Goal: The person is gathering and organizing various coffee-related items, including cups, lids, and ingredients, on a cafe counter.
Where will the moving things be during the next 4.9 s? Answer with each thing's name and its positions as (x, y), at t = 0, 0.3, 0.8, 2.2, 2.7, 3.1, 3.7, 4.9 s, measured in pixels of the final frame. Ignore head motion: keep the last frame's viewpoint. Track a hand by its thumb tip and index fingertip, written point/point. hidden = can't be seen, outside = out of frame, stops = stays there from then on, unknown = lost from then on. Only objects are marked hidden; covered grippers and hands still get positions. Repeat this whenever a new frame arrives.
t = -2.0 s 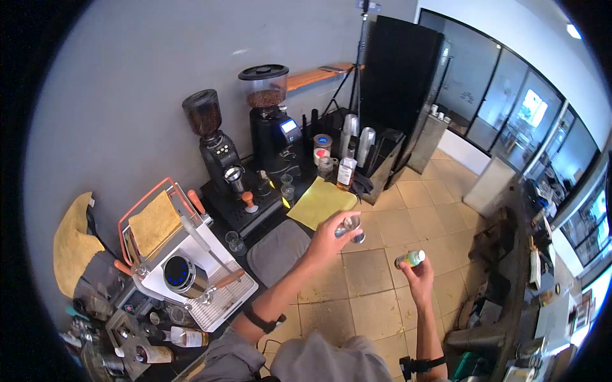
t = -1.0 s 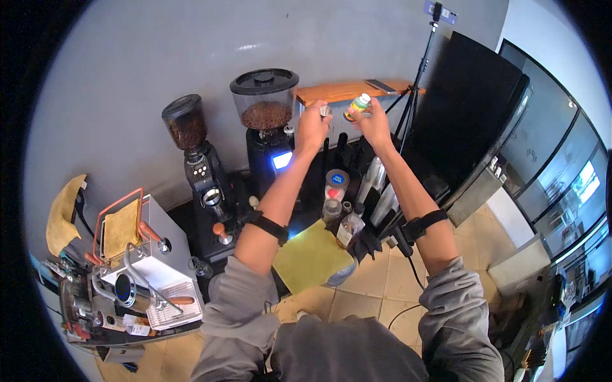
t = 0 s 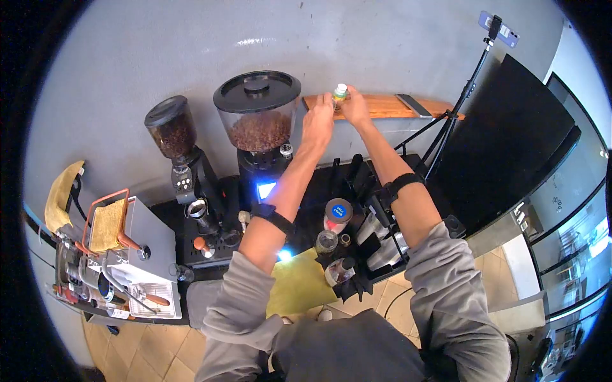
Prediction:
small bottle with green and yellow label: (339, 95) (333, 96) (331, 96) hidden hidden (281, 143) hidden hidden
left hand: (329, 110)/(329, 99) (327, 107)/(327, 96) (329, 100)/(325, 89) (342, 116)/(319, 84) (311, 299)/(307, 300) (268, 333)/(268, 334) outside outside
right hand: (333, 100)/(341, 89) (331, 102)/(334, 91) (330, 102)/(335, 93) (381, 74)/(391, 59) (322, 264)/(313, 270) (280, 318)/(276, 319) (312, 341)/(313, 341) (133, 349)/(134, 348)

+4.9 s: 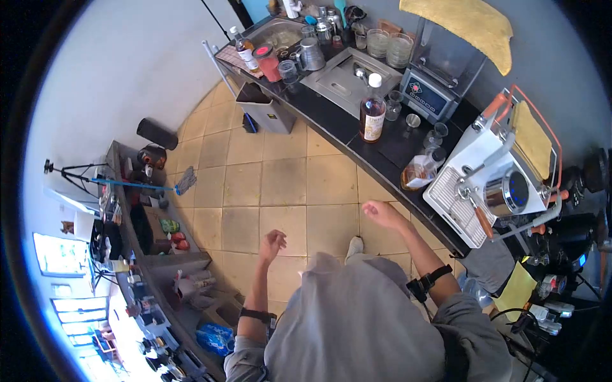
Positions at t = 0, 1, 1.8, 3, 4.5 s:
small steel cup: (411, 124) (411, 124) (415, 102) (279, 114) (151, 313)
left hand: (281, 236)/(284, 239) (315, 129)/(316, 125) (318, 124)/(319, 122) (269, 109)/(291, 119) (143, 312)/(148, 316)
right hand: (366, 214)/(365, 211) (404, 122)/(422, 113) (407, 96)/(423, 96) (261, 109)/(283, 102) (179, 221)/(179, 222)

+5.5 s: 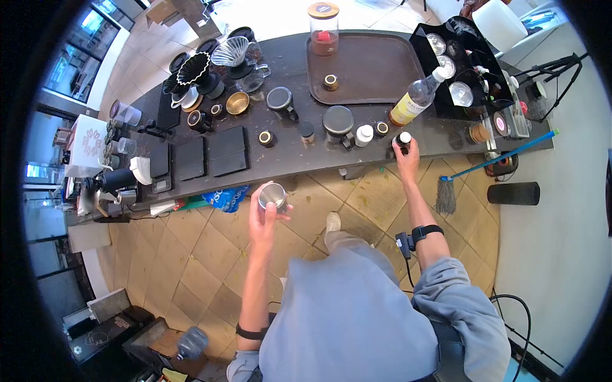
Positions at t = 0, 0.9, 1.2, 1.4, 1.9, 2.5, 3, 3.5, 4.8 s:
small steel cup: (273, 198) (211, 270) (181, 332) (181, 357) outside outside outside outside outside
small dark bottle with white cap: (404, 142) (165, 325) (158, 353) (160, 366) (148, 374) outside outside outside outside
left hand: (270, 203)/(270, 185) (196, 300)/(190, 279) (175, 356)/(169, 343) (178, 374)/(173, 365) outside outside outside outside outside
right hand: (395, 143)/(407, 137) (232, 243)/(231, 226) (175, 312)/(167, 302) (168, 340)/(162, 334) (155, 366)/(151, 363) outside outside outside outside

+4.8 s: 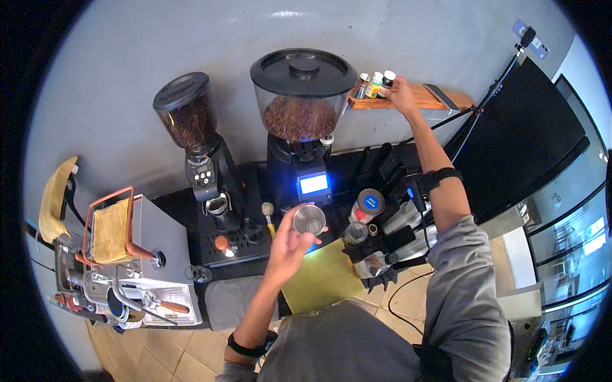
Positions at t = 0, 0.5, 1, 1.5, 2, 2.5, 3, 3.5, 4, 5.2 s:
small steel cup: (309, 221) (337, 206) (386, 118) (355, 60) (354, 63) (352, 65) (374, 90) (424, 162) hidden hidden
left hand: (312, 233)/(309, 206) (338, 216)/(328, 187) (345, 222)/(337, 190) (301, 245)/(303, 226) (292, 241)/(295, 226) (294, 241)/(299, 229) (276, 265)/(281, 266) (365, 352)/(363, 353) outside outside
right hand: (378, 89)/(391, 80) (348, 243)/(311, 194) (387, 130)/(383, 102) (351, 66)/(356, 57) (352, 74)/(357, 69) (349, 60)/(356, 59) (512, 128)/(507, 110) (422, 365)/(419, 362) outside outside

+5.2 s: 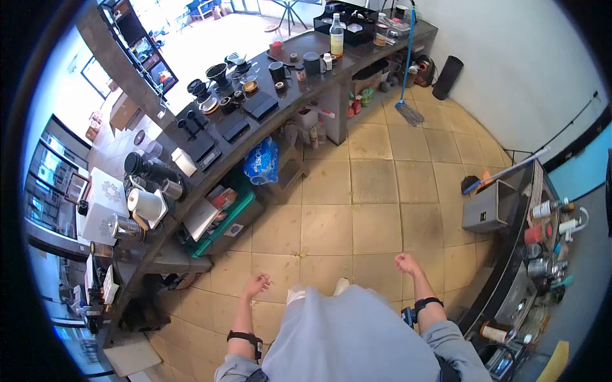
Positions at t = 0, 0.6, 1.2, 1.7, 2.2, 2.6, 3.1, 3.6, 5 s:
white plastic bottle: (327, 62) (327, 62) (327, 62) (326, 62) (324, 44) (300, 52) (254, 113) (216, 208) outside
spice jar with black lid: (300, 73) (300, 73) (300, 73) (300, 73) (291, 60) (279, 60) (234, 131) (214, 244) outside
left hand: (267, 279)/(268, 279) (284, 191)/(284, 196) (303, 67)/(297, 61) (306, 69)/(297, 67) (290, 51)/(287, 55) (268, 54)/(277, 54) (221, 129)/(222, 130) (206, 249)/(203, 249) outside
right hand: (395, 259)/(394, 260) (394, 176)/(394, 179) (337, 61)/(336, 54) (326, 61)/(324, 57) (325, 41)/(322, 37) (300, 46)/(292, 46) (252, 106)/(242, 111) (212, 205)/(203, 213) outside

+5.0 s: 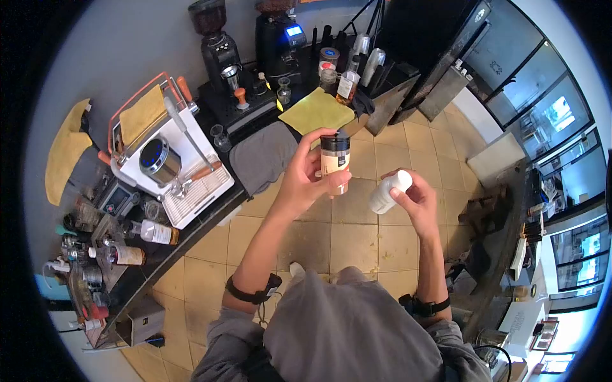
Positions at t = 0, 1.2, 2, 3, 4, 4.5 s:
white plastic bottle: (390, 192) outside outside outside outside outside
spice jar with black lid: (335, 163) (307, 9) (302, 13) (298, 17) (327, 9) outside
left hand: (349, 178)/(332, 133) (316, 13)/(303, 3) (314, 20)/(297, 9) (309, 24)/(291, 13) (333, 22)/(320, 13) (300, 24)/(295, 19)
right hand: (392, 191)/(393, 175) outside outside outside (331, 5)/(325, 1) outside

